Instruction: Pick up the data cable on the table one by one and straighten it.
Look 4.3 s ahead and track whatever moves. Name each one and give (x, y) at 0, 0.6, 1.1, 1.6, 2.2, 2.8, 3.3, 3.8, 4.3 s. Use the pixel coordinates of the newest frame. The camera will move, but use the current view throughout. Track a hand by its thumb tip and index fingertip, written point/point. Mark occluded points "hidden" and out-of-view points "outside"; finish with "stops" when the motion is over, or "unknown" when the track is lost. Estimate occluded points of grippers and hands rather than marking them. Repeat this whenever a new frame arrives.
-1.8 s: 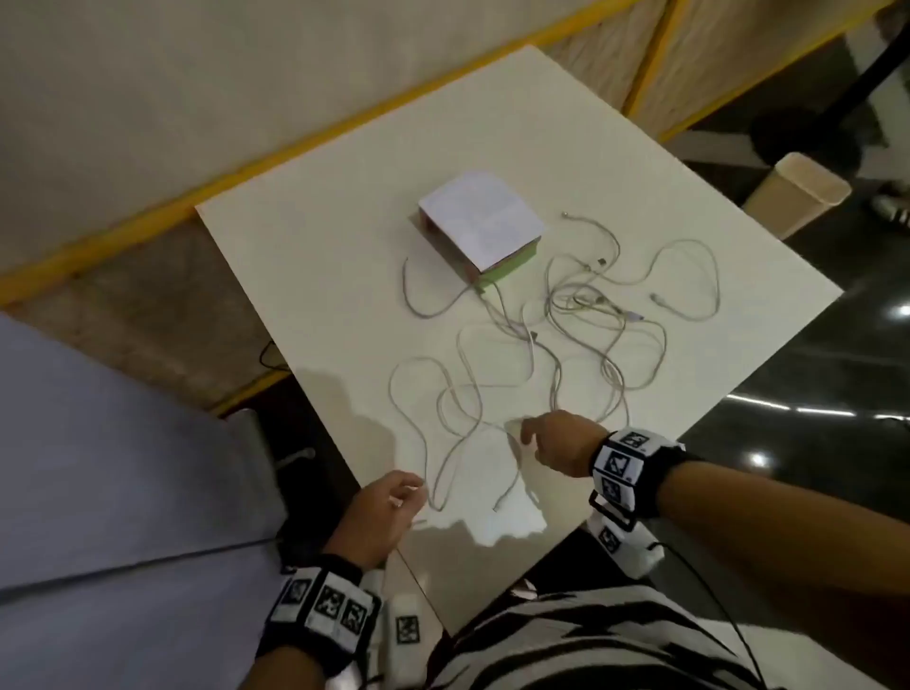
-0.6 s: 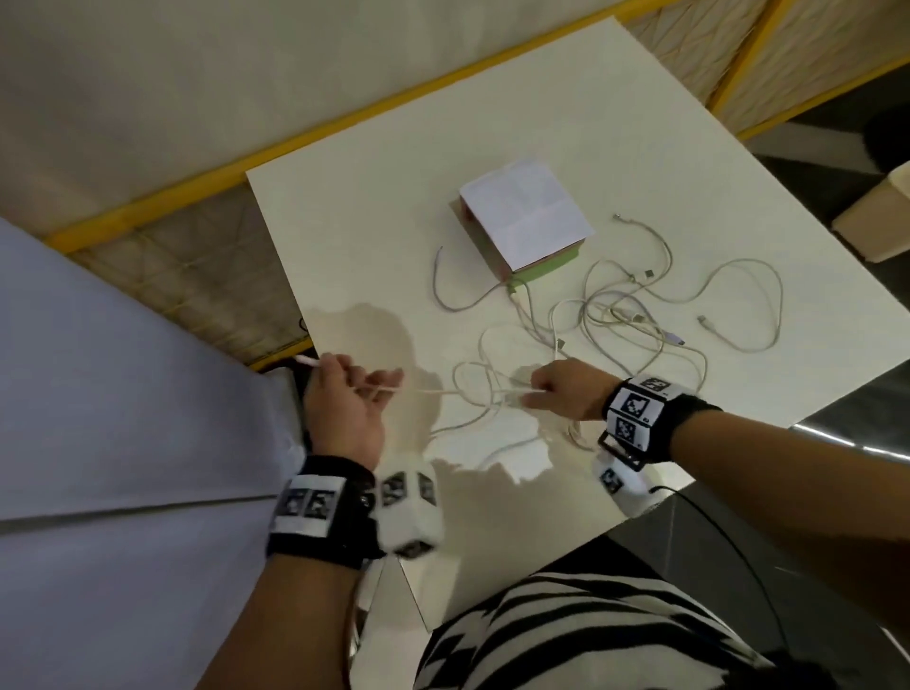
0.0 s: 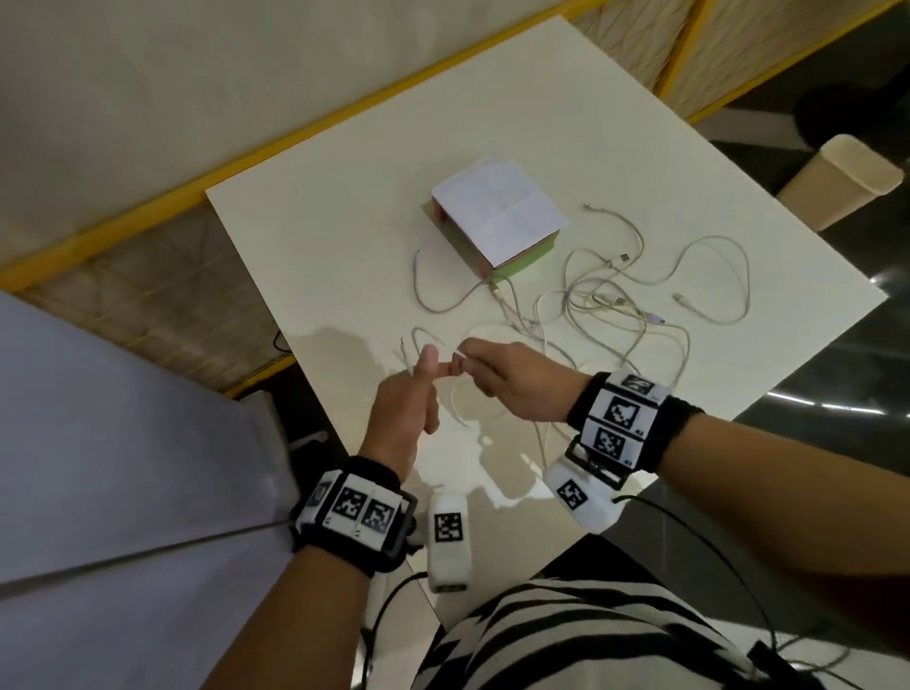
bunch of white data cables: (555, 334) (553, 347) (568, 344) (579, 352) (574, 348) (554, 349) (536, 355) (551, 330) (565, 325)
left hand: (429, 344)/(456, 378) (269, 317)/(292, 341) (323, 362)/(349, 369) (386, 384)/(398, 403) (376, 375)/(391, 377) (457, 301)/(477, 305) (318, 331)/(343, 344) (247, 379)/(253, 392) (225, 389)/(230, 413)
right hand: (465, 358)/(462, 375) (616, 357)/(644, 372) (709, 314)/(732, 322) (742, 334)/(748, 335) (684, 312)/(695, 313) (544, 276)/(540, 265) (554, 308)/(562, 305) (659, 204)/(661, 228) (713, 190)/(735, 199)

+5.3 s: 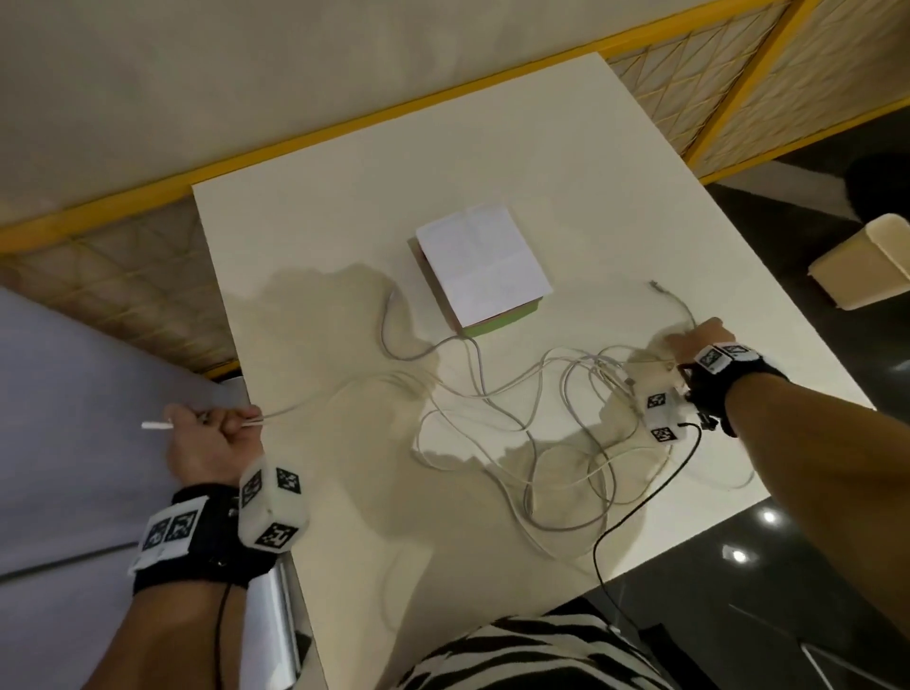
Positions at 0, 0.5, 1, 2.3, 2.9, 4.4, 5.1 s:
bunch of white data cables: (519, 420) (504, 419) (494, 395) (476, 411) (474, 394) (446, 446) (402, 438)
left hand: (193, 409)/(200, 420) (220, 401)/(214, 413) (309, 347)/(337, 361) (197, 358)/(210, 373) (150, 386)/(167, 393) (154, 398)/(166, 415) (224, 345)/(249, 367)
right hand: (667, 349)/(699, 333) (639, 245)/(627, 253) (366, 384)/(363, 382) (582, 386)/(595, 389) (712, 333)/(731, 352) (387, 325)/(396, 316) (335, 335)/(342, 336)

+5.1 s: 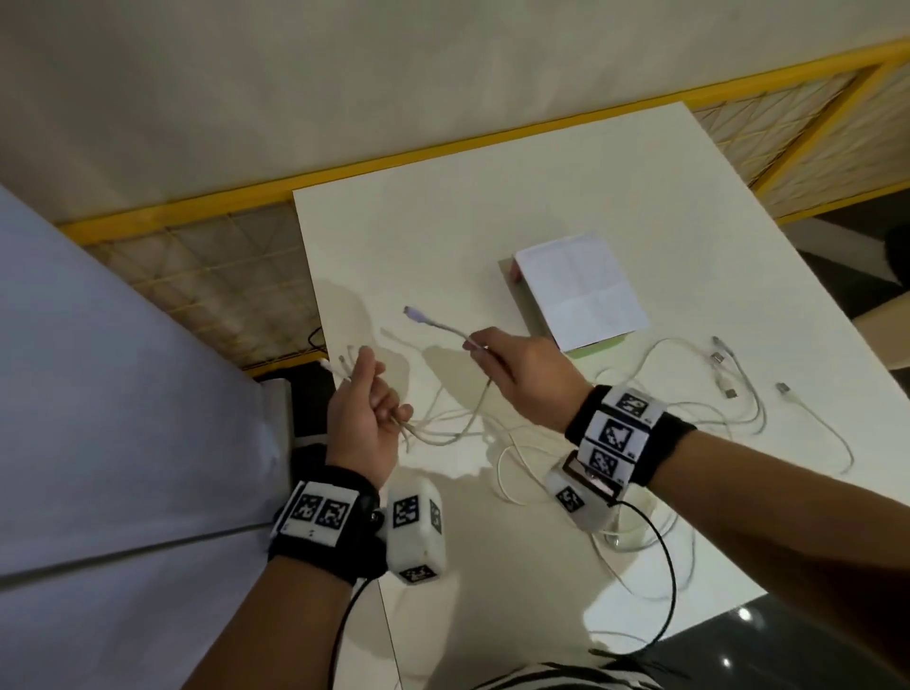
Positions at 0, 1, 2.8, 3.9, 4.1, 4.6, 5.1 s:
bunch of white data cables: (533, 455) (562, 430) (593, 414) (556, 415) (543, 422) (623, 438) (603, 442)
left hand: (365, 347)/(382, 370) (262, 345)/(301, 380) (251, 381)/(254, 379) (263, 354)/(274, 389) (283, 333)/(293, 379) (416, 378)/(440, 395) (414, 405)/(420, 444)
right hand: (476, 347)/(471, 348) (642, 397)/(667, 405) (799, 412)/(843, 373) (724, 449)/(747, 472) (696, 391)/(677, 399) (453, 431)/(434, 414) (450, 479)/(449, 431)

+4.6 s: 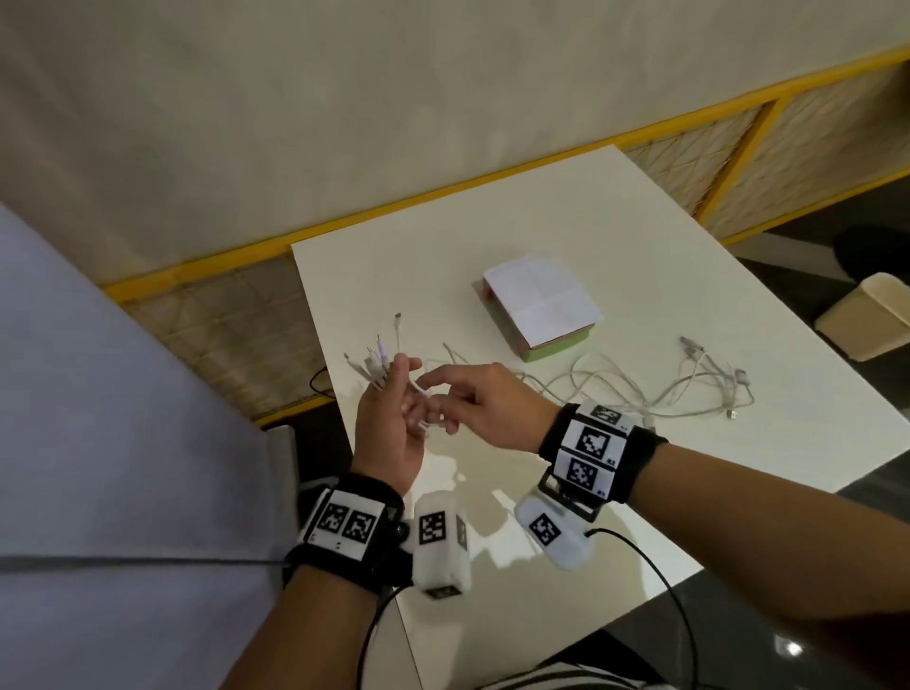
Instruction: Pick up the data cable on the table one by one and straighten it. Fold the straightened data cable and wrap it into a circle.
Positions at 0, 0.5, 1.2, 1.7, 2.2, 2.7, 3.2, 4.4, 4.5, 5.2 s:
bunch of white data cables: (569, 384) (557, 394) (460, 421) (472, 414) (416, 400) (451, 403) (455, 410) (468, 410) (464, 413) (446, 417)
left hand: (399, 356)/(419, 367) (401, 386)/(407, 412) (279, 357)/(302, 384) (242, 368)/(248, 386) (327, 341)/(350, 365) (269, 367)/(292, 382) (427, 385)/(465, 389) (451, 386)/(476, 392) (440, 387)/(460, 398) (327, 416)/(308, 417)
right hand: (432, 394)/(416, 385) (435, 439)/(432, 404) (458, 436)/(489, 446) (536, 445)/(551, 444) (395, 426)/(387, 382) (460, 405)/(502, 425) (444, 413)/(457, 430) (476, 409)/(493, 420) (464, 415)/(479, 418) (550, 415)/(576, 426)

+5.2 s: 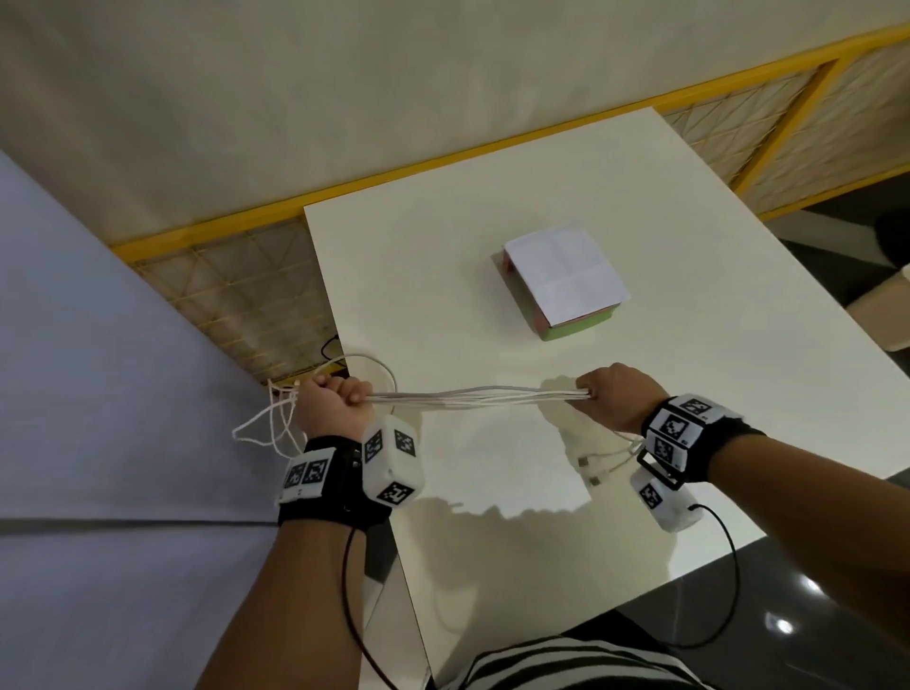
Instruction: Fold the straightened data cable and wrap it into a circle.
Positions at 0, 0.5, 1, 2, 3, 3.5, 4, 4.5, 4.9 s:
bunch of white data cables: (462, 396) (486, 401) (477, 409) (470, 393) (478, 377) (440, 383) (487, 353) (477, 340) (465, 344)
left hand: (340, 390)/(320, 390) (334, 387)/(315, 391) (377, 367)/(374, 372) (282, 367)/(267, 399) (350, 376)/(336, 402) (369, 348)/(372, 366) (480, 365)/(477, 358) (490, 361)/(480, 375) (505, 367)/(484, 337)
right hand: (569, 397)/(596, 411) (664, 405)/(686, 418) (577, 398)/(584, 319) (599, 388)/(618, 402) (509, 417)/(507, 334) (455, 383)/(483, 393) (492, 351)/(530, 359) (491, 325)/(515, 343) (479, 319)/(504, 341)

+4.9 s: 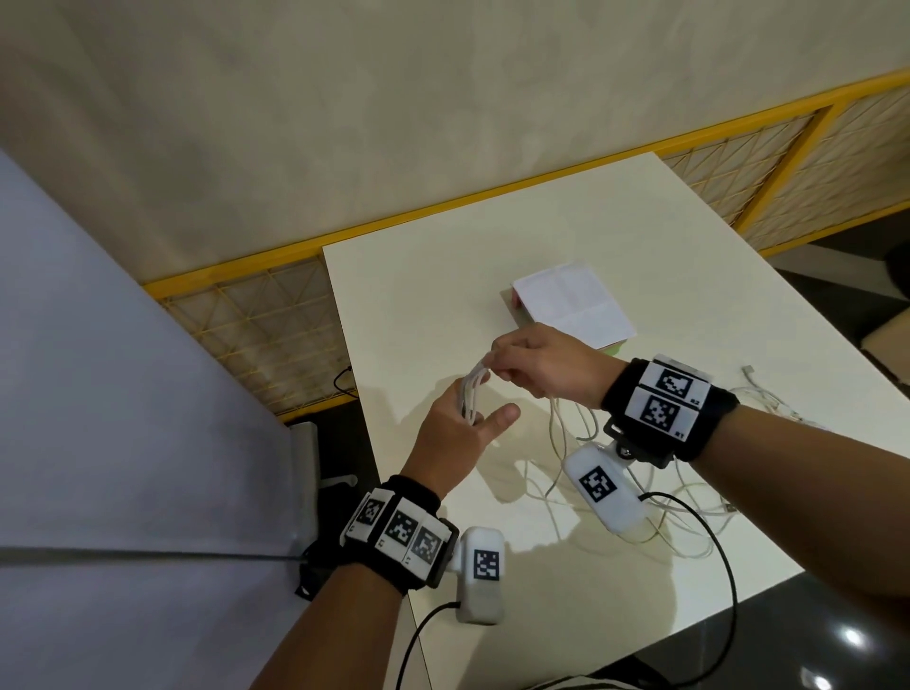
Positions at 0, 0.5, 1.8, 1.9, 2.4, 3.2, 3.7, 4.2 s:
bunch of white data cables: (475, 381) (478, 384) (484, 386) (473, 385) (435, 381) (470, 400) (497, 425) (497, 422)
left hand: (514, 404)/(494, 374) (538, 407)/(513, 410) (520, 389)/(495, 418) (509, 386)/(487, 413) (456, 348)/(457, 399) (470, 377)/(481, 422) (469, 385)/(519, 433) (525, 458)/(488, 460)
right hand: (488, 358)/(512, 379) (463, 328)/(513, 359) (457, 310)/(483, 361) (473, 305)/(470, 344) (468, 499)/(465, 509) (487, 430)/(514, 423) (506, 415)/(497, 386) (513, 402)/(491, 377)

